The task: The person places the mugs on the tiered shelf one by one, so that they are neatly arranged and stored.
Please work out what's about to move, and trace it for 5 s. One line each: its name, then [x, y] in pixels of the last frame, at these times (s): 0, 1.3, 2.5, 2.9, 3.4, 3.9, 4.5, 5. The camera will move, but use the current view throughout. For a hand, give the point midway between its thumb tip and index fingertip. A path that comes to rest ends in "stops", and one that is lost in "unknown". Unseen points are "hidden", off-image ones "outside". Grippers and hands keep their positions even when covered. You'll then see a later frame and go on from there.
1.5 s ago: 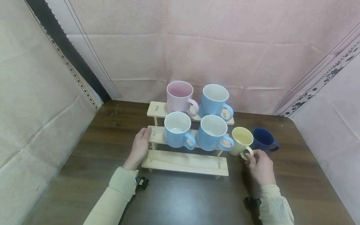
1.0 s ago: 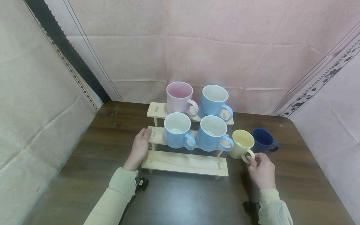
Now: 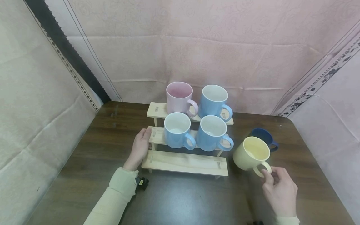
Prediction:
pale yellow mug: [252, 154] [203, 169] [176, 161] stops
right hand: [264, 169] [218, 183] [188, 176] [188, 176] [188, 176] [228, 166] [261, 149] [278, 143]

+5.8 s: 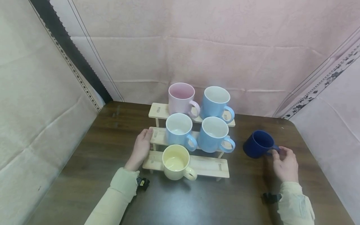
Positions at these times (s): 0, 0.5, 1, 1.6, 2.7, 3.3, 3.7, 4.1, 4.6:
dark blue mug: [259, 144] [260, 145] [260, 147] [260, 147] [262, 151] [265, 162] [259, 170] [242, 172] [225, 169]
right hand: [278, 149] [277, 154] [273, 158] [271, 160] [274, 163] [279, 179] [274, 189] [259, 191] [242, 186]

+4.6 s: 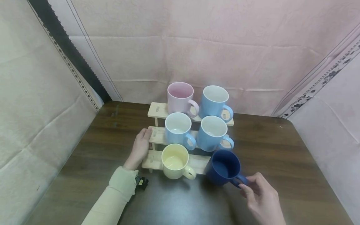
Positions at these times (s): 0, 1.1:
dark blue mug: [224, 167] [213, 165]
right hand: [241, 184] [228, 178]

